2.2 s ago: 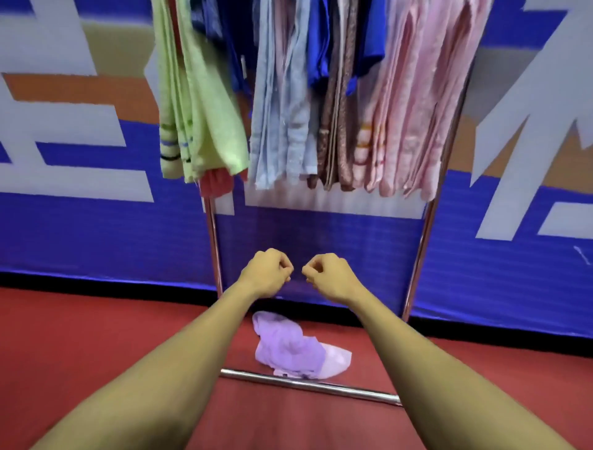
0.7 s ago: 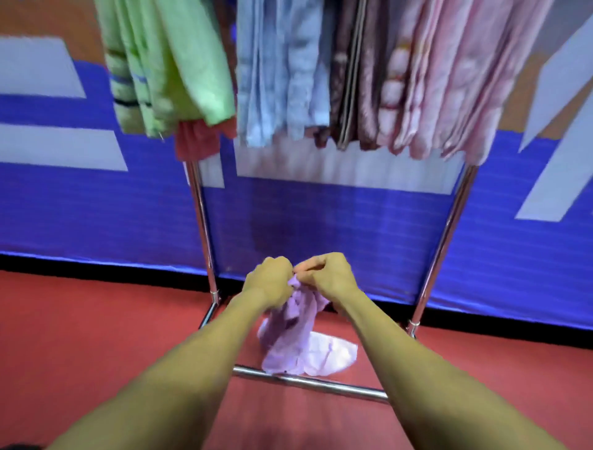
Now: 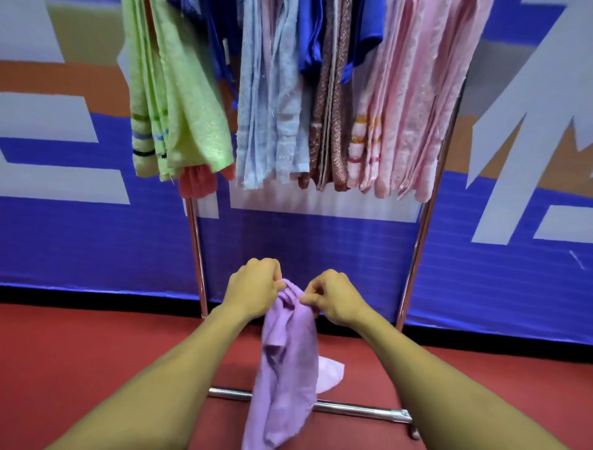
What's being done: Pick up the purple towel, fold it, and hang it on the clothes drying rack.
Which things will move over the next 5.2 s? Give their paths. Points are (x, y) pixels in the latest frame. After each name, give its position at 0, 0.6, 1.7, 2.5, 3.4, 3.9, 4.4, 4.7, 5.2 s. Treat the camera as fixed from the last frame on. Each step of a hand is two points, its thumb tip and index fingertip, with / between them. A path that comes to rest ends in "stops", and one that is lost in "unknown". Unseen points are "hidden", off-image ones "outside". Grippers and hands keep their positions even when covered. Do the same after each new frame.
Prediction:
purple towel: (284, 369) (280, 352) (274, 340) (274, 341) (287, 338) (285, 334) (285, 335) (285, 336) (297, 339)
left hand: (280, 281)/(274, 286) (280, 259)/(272, 267) (275, 260)/(267, 253) (269, 257)/(265, 249) (226, 268)/(230, 266) (236, 259)/(225, 266) (248, 255)/(238, 263) (275, 254)/(289, 254) (298, 254)/(318, 257)
right hand: (306, 302)/(310, 309) (293, 308)/(305, 297) (302, 277)/(312, 285) (278, 302)/(290, 283) (333, 255)/(342, 272) (342, 263)/(348, 271) (323, 266)/(317, 260) (317, 285)/(288, 264) (303, 260)/(312, 271)

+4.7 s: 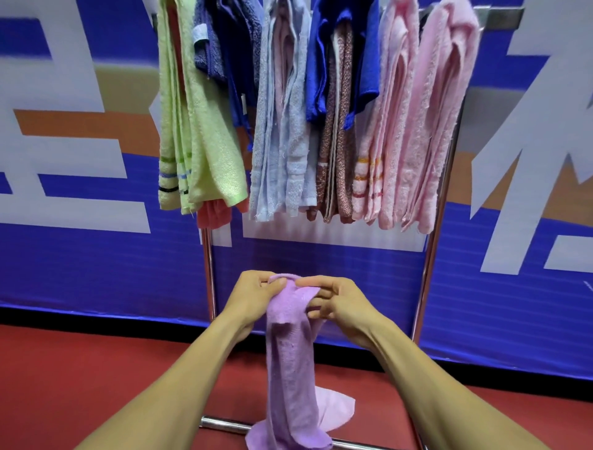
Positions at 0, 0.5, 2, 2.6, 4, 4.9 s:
purple towel: (292, 364) (303, 366) (304, 354) (304, 353) (296, 311) (302, 355)
left hand: (283, 283)/(297, 283) (306, 283)/(325, 287) (268, 272)/(267, 277) (279, 275)/(274, 283) (256, 186)/(257, 176) (264, 267)/(265, 270)
right hand: (324, 314)/(296, 293) (311, 289)/(319, 300) (343, 277)/(345, 282) (340, 279)/(345, 291) (374, 194)/(365, 193) (345, 260)/(349, 278)

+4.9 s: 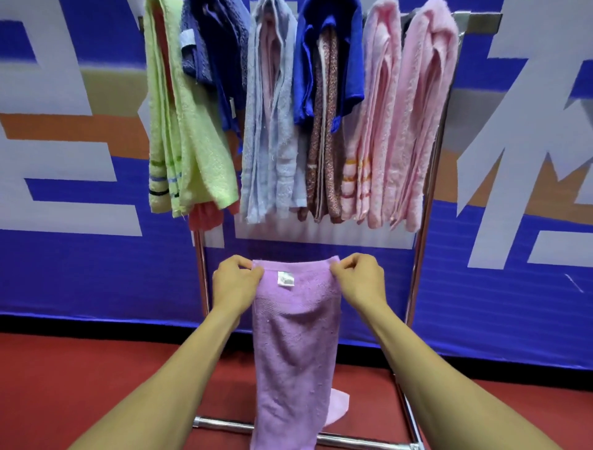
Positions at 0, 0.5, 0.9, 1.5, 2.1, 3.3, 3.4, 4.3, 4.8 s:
purple towel: (295, 353) (289, 365) (289, 367) (287, 363) (296, 362) (303, 298) (298, 301) (308, 335) (299, 336)
left hand: (257, 268)/(257, 271) (282, 274)/(277, 275) (292, 262)/(294, 271) (282, 285)/(289, 279) (289, 282)/(289, 280) (279, 213)/(291, 201) (275, 210)/(286, 201) (305, 300)/(305, 300) (274, 274)/(266, 282)
right hand: (336, 259)/(340, 277) (296, 276)/(304, 285) (296, 281)/(286, 274) (303, 293)/(299, 280) (307, 279)/(315, 264) (307, 206)/(308, 216) (293, 252)/(299, 262) (314, 252)/(317, 271) (302, 297)/(299, 303)

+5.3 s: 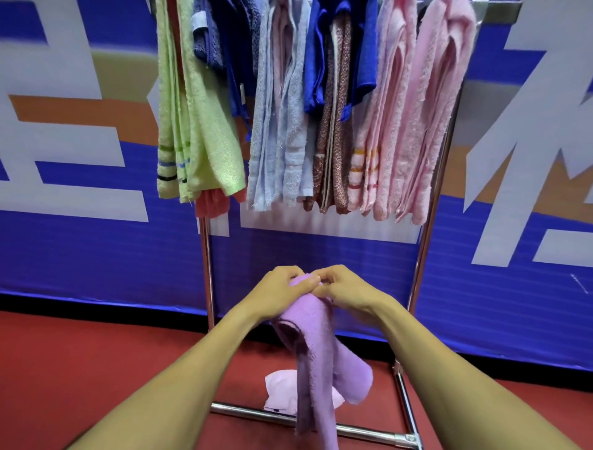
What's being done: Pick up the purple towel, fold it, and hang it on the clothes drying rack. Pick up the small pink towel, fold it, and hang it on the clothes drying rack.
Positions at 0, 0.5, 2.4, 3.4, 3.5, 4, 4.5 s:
purple towel: (318, 345) (298, 299) (379, 123) (383, 118) stops
small pink towel: (287, 392) (287, 392) (287, 392) (287, 392) (287, 392) (302, 371) (300, 365)
left hand: (316, 278)/(307, 293) (297, 244)/(299, 268) (397, 52)/(380, 68) (303, 326)/(310, 332) (294, 345)/(300, 349) (287, 400)/(293, 400) (306, 384)/(298, 376)
right hand: (314, 294)/(296, 292) (311, 267)/(309, 280) (400, 55)/(393, 63) (316, 336)/(310, 343) (310, 356)/(302, 360) (314, 415)/(316, 412) (307, 383)/(307, 384)

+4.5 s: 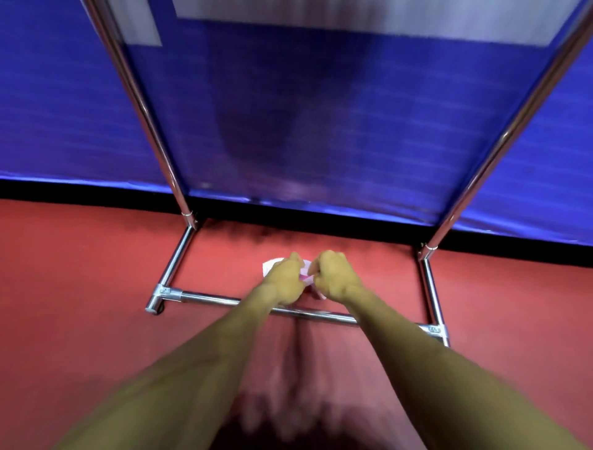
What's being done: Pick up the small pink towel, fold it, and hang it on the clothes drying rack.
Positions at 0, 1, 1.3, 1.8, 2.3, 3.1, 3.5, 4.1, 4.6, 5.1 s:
small pink towel: (304, 276) (315, 258) (264, 280) (273, 218) (265, 334) (284, 302) (260, 242) (221, 225) (276, 246) (250, 227)
left hand: (312, 280)/(300, 269) (230, 150)/(245, 163) (204, 135)/(202, 147) (207, 138)/(237, 133) (239, 79)/(248, 110) (331, 83)/(330, 95) (253, 93)/(292, 72) (184, 58)/(205, 52) (186, 66)/(208, 67) outside/(188, 18)
right hand: (313, 280)/(313, 279) (362, 178)/(334, 120) (373, 165)/(356, 133) (339, 113)/(350, 127) (310, 107)/(312, 132) (318, 120)/(286, 107) (357, 148)/(334, 104) (321, 127)/(352, 153) (358, 89)/(354, 78) (324, 131)/(340, 169)

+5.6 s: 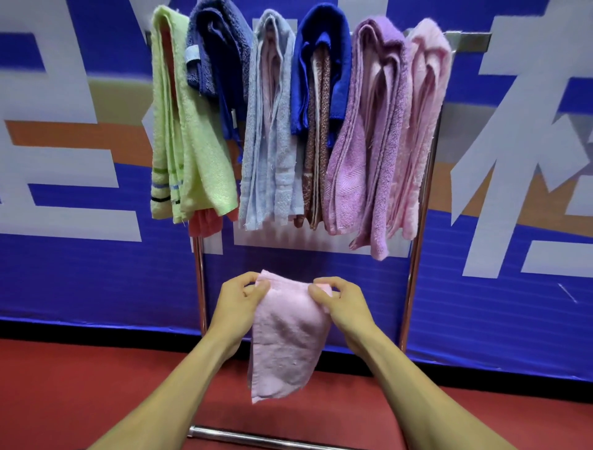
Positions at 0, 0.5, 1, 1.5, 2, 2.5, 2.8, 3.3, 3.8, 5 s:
small pink towel: (287, 334) (308, 360) (309, 346) (284, 365) (286, 370) (295, 351) (288, 353) (294, 339) (304, 341) (412, 158)
left hand: (268, 282)/(276, 285) (276, 293)/(278, 289) (281, 312)/(272, 309) (274, 299)/(277, 292) (292, 301)/(280, 314) (297, 312)/(300, 301) (278, 296)/(289, 288) (250, 285)/(249, 293) (307, 311)/(295, 322) (385, 122)/(403, 144)
right hand: (310, 287)/(312, 286) (315, 287)/(312, 289) (317, 292)/(315, 292) (312, 299)/(319, 307) (294, 307)/(302, 317) (312, 302)/(310, 289) (292, 314)/(300, 318) (296, 330)/(314, 340) (298, 313)/(302, 324) (433, 127)/(413, 141)

